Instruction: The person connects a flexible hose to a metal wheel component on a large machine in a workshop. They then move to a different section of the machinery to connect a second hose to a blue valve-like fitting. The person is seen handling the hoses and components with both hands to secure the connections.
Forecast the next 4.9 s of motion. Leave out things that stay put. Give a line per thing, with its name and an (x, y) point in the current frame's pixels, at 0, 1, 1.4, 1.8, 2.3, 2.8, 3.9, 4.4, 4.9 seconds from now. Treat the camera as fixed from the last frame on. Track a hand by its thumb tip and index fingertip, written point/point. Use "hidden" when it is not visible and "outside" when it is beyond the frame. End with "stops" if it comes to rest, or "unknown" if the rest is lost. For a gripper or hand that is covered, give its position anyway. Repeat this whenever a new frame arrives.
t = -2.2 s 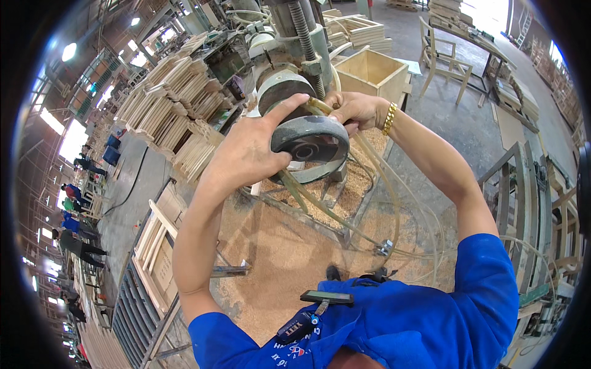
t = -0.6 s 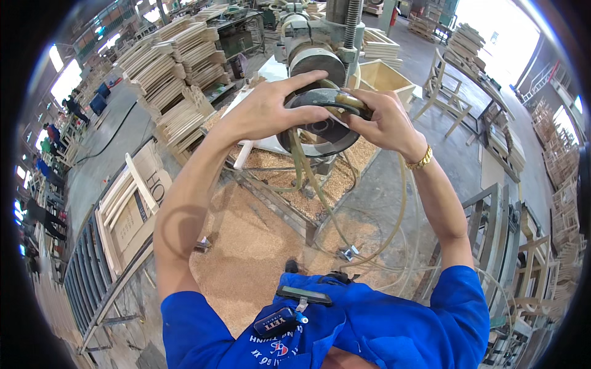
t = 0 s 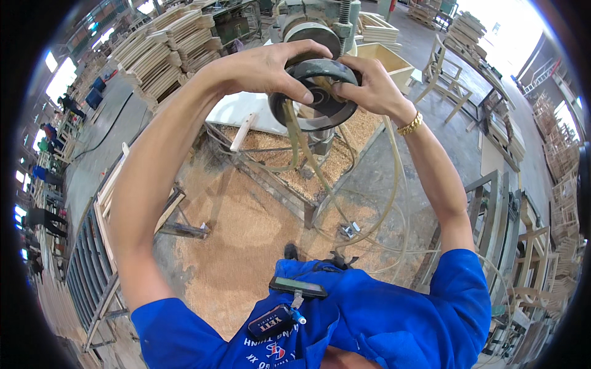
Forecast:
yellowish air supply hose: (323, 85) (298, 136) (297, 125) (305, 136) (301, 137) (342, 119) (372, 225) stops
pair of translucent air hoses: (406, 251) (406, 251) (406, 251) (406, 251) (406, 251) (406, 251) (362, 321) outside (443, 358)
left hand: (308, 102)/(329, 58) (313, 141)/(323, 136) (313, 127)/(325, 123) (320, 151)/(331, 151) (318, 151)/(328, 150) (322, 151)/(332, 148) (335, 253)/(335, 245) (367, 348)/(390, 348) (424, 352)/(423, 350)
right hand: (339, 87)/(334, 72) (347, 91)/(331, 60) (351, 96)/(336, 70) (352, 102)/(340, 78) (358, 102)/(372, 94) (345, 132)/(355, 127) (402, 322)/(400, 324) unknown

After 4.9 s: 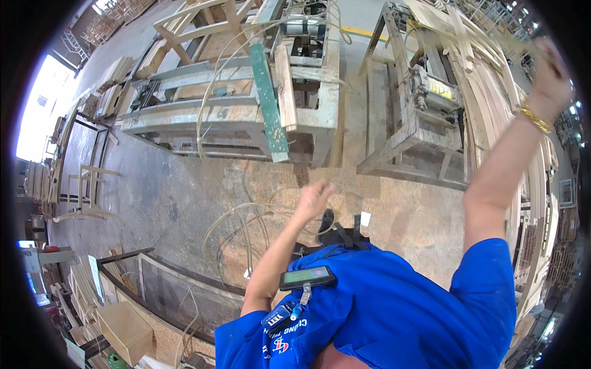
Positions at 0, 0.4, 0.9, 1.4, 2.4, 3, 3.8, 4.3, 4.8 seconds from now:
pair of translucent air hoses: (322, 174) (251, 114) (274, 158) (338, 127) (365, 34) (343, 39) (309, 20) outside (306, 17)
left hand: (332, 186)/(331, 183) (237, 18)/(247, 18) (263, 129)/(261, 131) (320, 164)/(314, 160) (312, 115)/(306, 123) (345, 29)/(334, 32) (325, 27)/(324, 30) outside (315, 0)/(314, 5)

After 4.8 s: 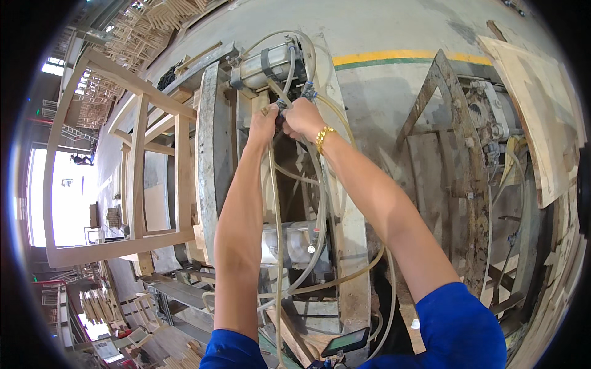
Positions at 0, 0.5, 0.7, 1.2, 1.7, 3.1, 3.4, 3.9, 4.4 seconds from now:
pair of translucent air hoses: (277, 203) (277, 213) (276, 211) (277, 215) (291, 202) (323, 208) (323, 210) (313, 226) (316, 275)
left hand: (279, 104)/(283, 114) (267, 102)/(274, 112) (266, 100)/(273, 109) (258, 107)/(262, 121) (291, 91)/(292, 91) (308, 86)/(312, 87) (303, 88)/(309, 93) (277, 142)/(274, 130) (280, 343)/(271, 329)
right hand: (281, 112)/(286, 122) (317, 132)/(321, 134) (321, 118)/(323, 120) (285, 123)/(289, 124) (306, 97)/(314, 102) (332, 106)/(324, 105) (327, 104)/(318, 108) (354, 136)/(349, 131) (371, 224)/(375, 211)

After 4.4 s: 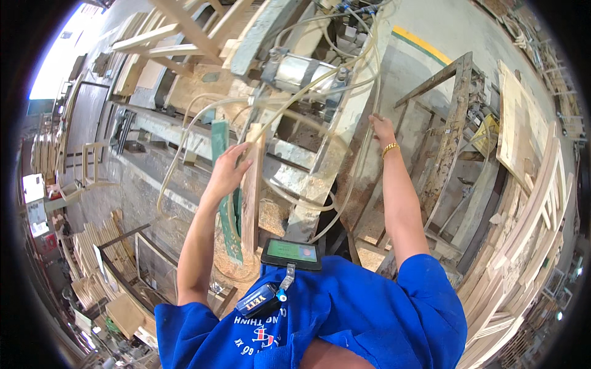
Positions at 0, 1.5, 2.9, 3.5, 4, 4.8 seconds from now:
pair of translucent air hoses: (309, 125) (202, 235) (203, 229) (237, 256) (215, 288) (144, 258)
left hand: (251, 159)/(249, 143) (82, 271)/(75, 266) (240, 305)/(245, 303) (207, 268)/(217, 263) (172, 286)/(174, 287) (152, 299)/(151, 299)
right hand: (369, 115)/(373, 114) (355, 195)/(359, 184) (219, 243)/(215, 234) (226, 257)/(229, 255) (257, 289)/(258, 288) (153, 244)/(149, 240)

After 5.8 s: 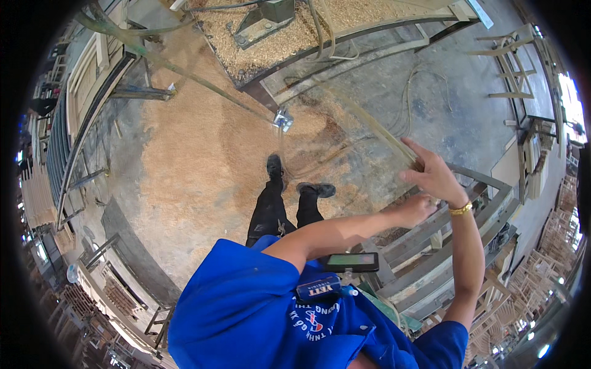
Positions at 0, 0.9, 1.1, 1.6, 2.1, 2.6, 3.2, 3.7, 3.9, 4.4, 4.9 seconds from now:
yellowish air supply hose: (189, 76) (189, 76) (189, 76) (189, 76) (189, 76) (189, 76) (216, 222) (228, 256) (227, 253) (228, 257) (244, 271)
pair of translucent air hoses: (383, 134) (379, 195) (376, 202) (397, 159) (311, 161) (310, 147) (310, 156) (303, 159) (303, 160) (299, 161) (304, 159)
metal pedal valve with blue fittings: (284, 120) (284, 120) (284, 120) (284, 120) (284, 120) (291, 125) (296, 161) (279, 166) (280, 167) (275, 169) (281, 168)
left hand: (434, 200)/(435, 192) (314, 154)/(330, 149) (326, 144)/(337, 145) (373, 202)/(376, 197) (264, 140)/(268, 123) (284, 132)/(292, 121) (290, 168)/(300, 160) (281, 167)/(290, 165) (283, 170)/(289, 170) (281, 172)/(288, 164) (286, 172)/(293, 166)
right hand: (409, 170)/(409, 145) (415, 226)/(415, 227) (409, 230)/(409, 232) (397, 148)/(386, 144) (306, 176)/(306, 175) (301, 156)/(302, 154) (306, 167)/(306, 170) (298, 170)/(296, 172) (298, 172)/(296, 171) (296, 176)/(298, 178) (300, 177)/(301, 180)

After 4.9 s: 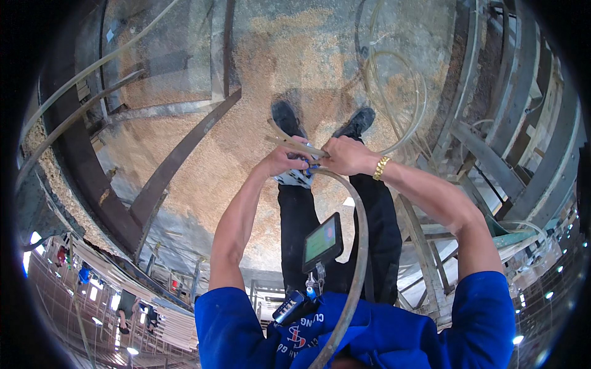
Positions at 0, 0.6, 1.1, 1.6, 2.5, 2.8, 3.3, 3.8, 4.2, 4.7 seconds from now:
yellowish air supply hose: (362, 254) (358, 258) (343, 249) (363, 252) (363, 250) (391, 319) outside outside outside outside
pair of translucent air hoses: (305, 149) (315, 147) (323, 129) (302, 152) (337, 86) (336, 112) (382, 135) (379, 284) (410, 318) outside
metal pedal valve with blue fittings: (296, 172) (296, 171) (289, 169) (291, 176) (292, 146) (324, 159) (358, 207) (353, 298) (377, 309) (397, 341)
left hand: (306, 168)/(309, 145) (300, 168)/(304, 157) (299, 162)/(302, 157) (302, 176)/(305, 153) (302, 163)/(296, 137) (336, 159)/(329, 126) (304, 204)/(286, 177) (289, 276)/(292, 251) (390, 321)/(396, 295) (310, 298)/(323, 228)
right hand: (325, 164)/(332, 161) (335, 157)/(342, 154) (342, 137)/(333, 126) (309, 171)/(321, 173) (345, 114)/(342, 113) (341, 149)/(333, 138) (372, 179)/(374, 163) (387, 296)/(393, 269) (385, 311)/(396, 281) (427, 349)/(437, 318)

